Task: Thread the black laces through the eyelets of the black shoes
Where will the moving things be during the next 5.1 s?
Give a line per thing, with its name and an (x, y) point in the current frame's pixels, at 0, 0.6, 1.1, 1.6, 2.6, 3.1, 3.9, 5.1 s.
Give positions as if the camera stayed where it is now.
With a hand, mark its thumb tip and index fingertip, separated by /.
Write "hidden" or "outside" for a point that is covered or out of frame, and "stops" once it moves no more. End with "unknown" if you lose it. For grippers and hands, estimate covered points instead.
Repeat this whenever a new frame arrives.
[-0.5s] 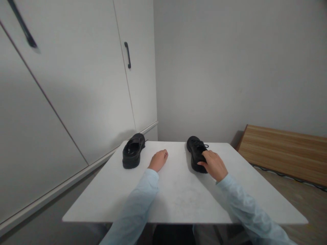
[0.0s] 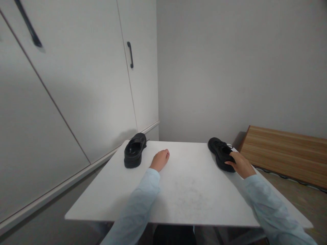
black leather shoe: (135, 150) (135, 150) (135, 150) (135, 150) (136, 146) (159, 141) (183, 162) (187, 169)
left hand: (167, 155)/(169, 156) (167, 155)/(169, 157) (162, 149)/(163, 149) (149, 148)/(149, 143) (140, 147)/(142, 147) (163, 148)/(165, 146) (197, 169)/(198, 168) (151, 157)/(150, 151)
right hand: (227, 160)/(228, 158) (230, 158)/(232, 156) (207, 155)/(207, 151) (176, 163)/(174, 161) (181, 162)/(178, 162) (185, 157)/(183, 156) (191, 158)/(187, 148) (194, 161)/(189, 153)

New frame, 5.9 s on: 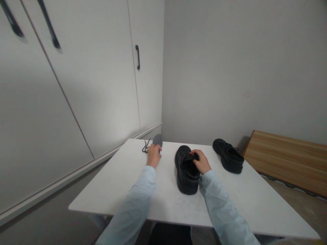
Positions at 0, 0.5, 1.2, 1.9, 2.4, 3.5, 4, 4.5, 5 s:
gray insole: (157, 144) (171, 157) (173, 170) (173, 170) (173, 170) (173, 170) (173, 170) (173, 170) (173, 176)
black shoelace: (147, 148) (147, 148) (147, 148) (155, 149) (157, 152) (162, 151) (162, 155) stops
left hand: (158, 156)/(161, 151) (173, 163)/(174, 157) (171, 159)/(172, 155) (159, 152)/(158, 148) (164, 156)/(165, 151) (172, 157)/(175, 153) (177, 161)/(177, 153) (176, 160)/(174, 150) (171, 153)/(175, 146)

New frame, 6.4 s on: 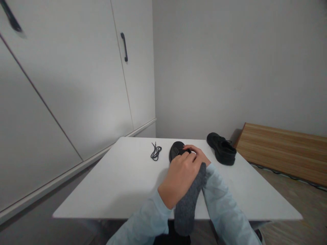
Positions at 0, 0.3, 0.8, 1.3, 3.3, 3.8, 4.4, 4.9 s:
black leather shoe: (179, 158) (179, 158) (178, 159) (179, 166) (179, 166) (179, 166) (178, 167) (179, 164)
gray insole: (189, 196) (190, 201) (194, 204) (193, 179) hidden hidden hidden hidden
left hand: (196, 164)/(199, 163) (189, 162)/(191, 160) (187, 163)/(186, 165) (182, 160)/(181, 164) unknown

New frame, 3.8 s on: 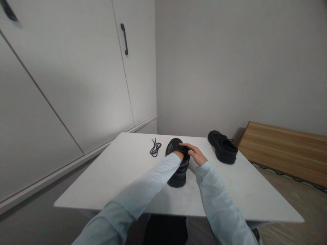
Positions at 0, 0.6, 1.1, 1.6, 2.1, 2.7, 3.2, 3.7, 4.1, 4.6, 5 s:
black shoelace: (155, 148) (155, 148) (155, 148) (155, 148) (155, 148) (155, 148) (157, 146) (157, 153) (156, 154) (156, 156) (155, 157)
right hand: (189, 153)/(180, 145) (188, 153)/(180, 145) (188, 152)/(180, 145) (188, 152)/(179, 145) (188, 152)/(179, 145) (188, 152)/(179, 145) (187, 152)/(179, 145) (183, 149)/(178, 145) (182, 155)/(174, 142) (180, 155)/(173, 145) (177, 155)/(173, 148)

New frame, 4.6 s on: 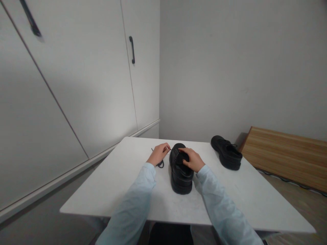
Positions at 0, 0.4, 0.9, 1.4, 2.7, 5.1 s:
left hand: (170, 150)/(170, 150) (169, 152)/(171, 152) (169, 151)/(170, 152) (172, 152)/(173, 152) (178, 148)/(180, 150) (189, 151)/(191, 149)
right hand: (184, 160)/(178, 149) (181, 160)/(177, 153) (178, 154)/(177, 153) (178, 153)/(177, 152) (182, 146)/(182, 148) (188, 150)/(191, 154)

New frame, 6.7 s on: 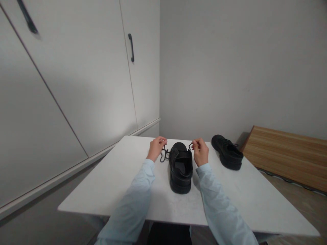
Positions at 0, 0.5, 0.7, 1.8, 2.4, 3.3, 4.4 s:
black shoelace: (165, 154) (183, 146) (184, 146) (183, 146) (185, 143) (179, 126) (175, 112)
left hand: (166, 142)/(167, 141) (182, 147)/(181, 145) (184, 149)/(182, 147) (183, 147)/(183, 145) (183, 139)/(184, 138) (184, 107)/(184, 104) (178, 76)/(179, 74)
right hand: (194, 141)/(193, 145) (186, 144)/(186, 148) (186, 144)/(186, 148) (182, 157)/(180, 144) (181, 157)/(183, 143) stops

